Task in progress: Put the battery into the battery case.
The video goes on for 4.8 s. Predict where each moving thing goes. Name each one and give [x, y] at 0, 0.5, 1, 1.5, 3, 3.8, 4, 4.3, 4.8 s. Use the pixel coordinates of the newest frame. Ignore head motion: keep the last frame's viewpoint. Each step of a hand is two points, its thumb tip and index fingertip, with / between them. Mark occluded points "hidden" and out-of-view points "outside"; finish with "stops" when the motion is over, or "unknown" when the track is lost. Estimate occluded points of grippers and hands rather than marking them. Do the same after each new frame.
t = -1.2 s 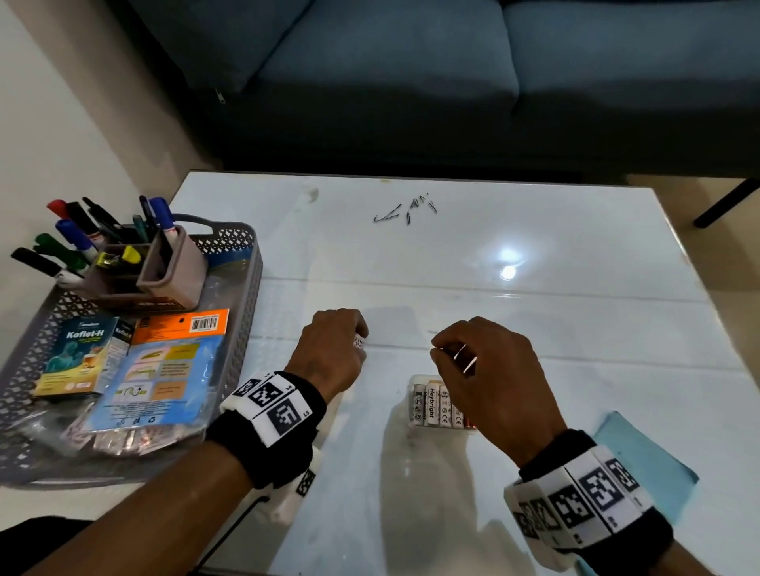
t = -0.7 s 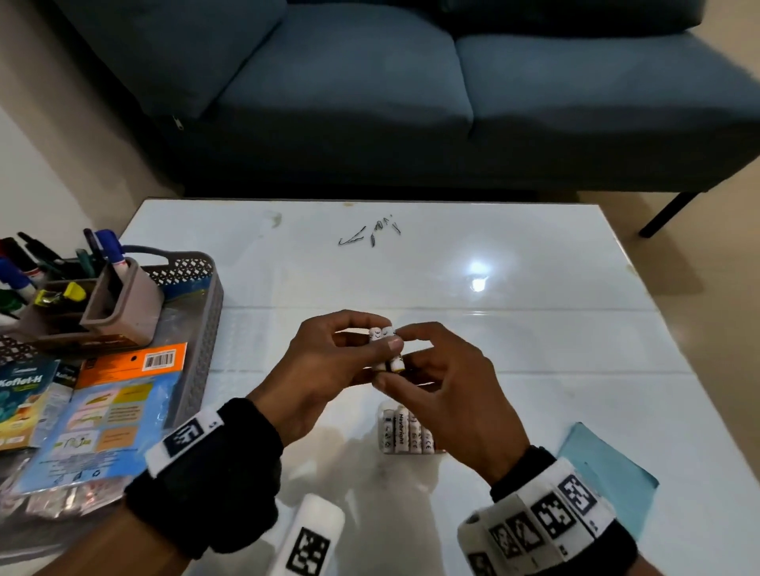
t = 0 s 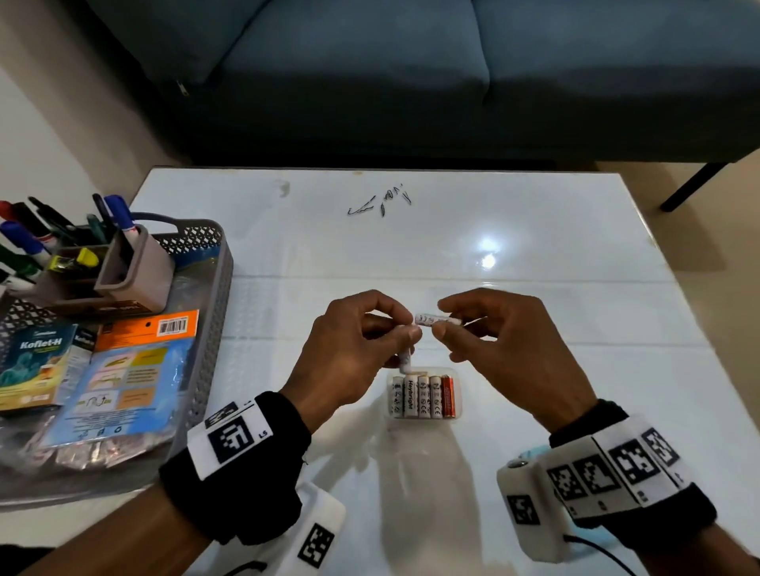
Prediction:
white battery: [405, 355] [410, 356] [407, 334] [409, 347] [395, 389] [399, 388] hidden hidden hidden
white battery: [436, 319] [441, 340] [435, 361] [424, 354] [409, 400] [416, 395] hidden hidden hidden
left hand: [416, 331]/[408, 325] [421, 372]/[410, 353] [399, 313]/[393, 312] [413, 350]/[410, 328] [396, 400]/[401, 369] [398, 395]/[402, 373] [382, 377]/[392, 364] [374, 386]/[394, 366] [396, 404]/[394, 366]
right hand: [437, 325]/[443, 309] [439, 344]/[449, 328] [438, 368]/[426, 353] [426, 359]/[415, 337] [402, 379]/[416, 379] [413, 371]/[423, 371] [403, 374]/[415, 374] [397, 374]/[404, 374] [399, 377]/[400, 368]

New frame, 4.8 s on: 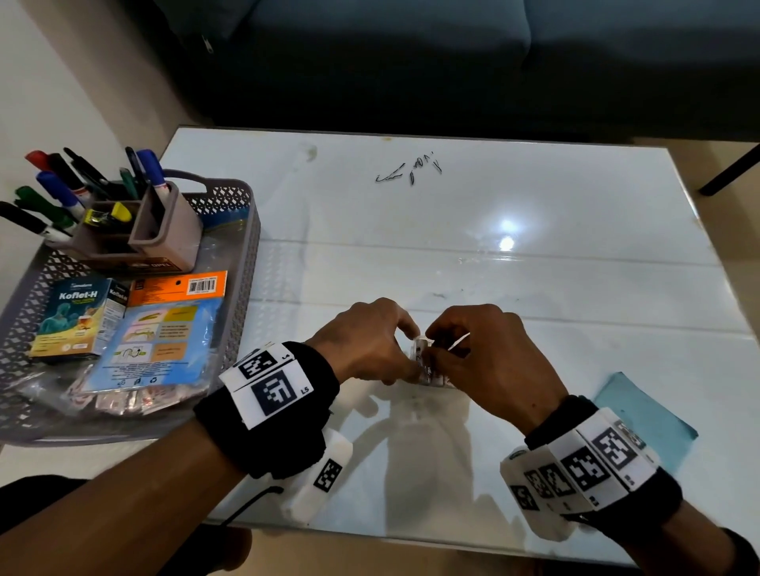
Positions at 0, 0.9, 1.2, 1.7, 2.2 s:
clear plastic battery case: [439, 365] [439, 365] [449, 365] [400, 365] [191, 213]
left hand: [424, 372]/[422, 335] [432, 387]/[431, 334] [439, 398]/[440, 332] [368, 394]/[379, 329] [162, 261]/[152, 218]
right hand: [429, 345]/[430, 336] [638, 365]/[654, 344] [557, 387]/[564, 338] [398, 411]/[397, 338] [188, 249]/[197, 201]

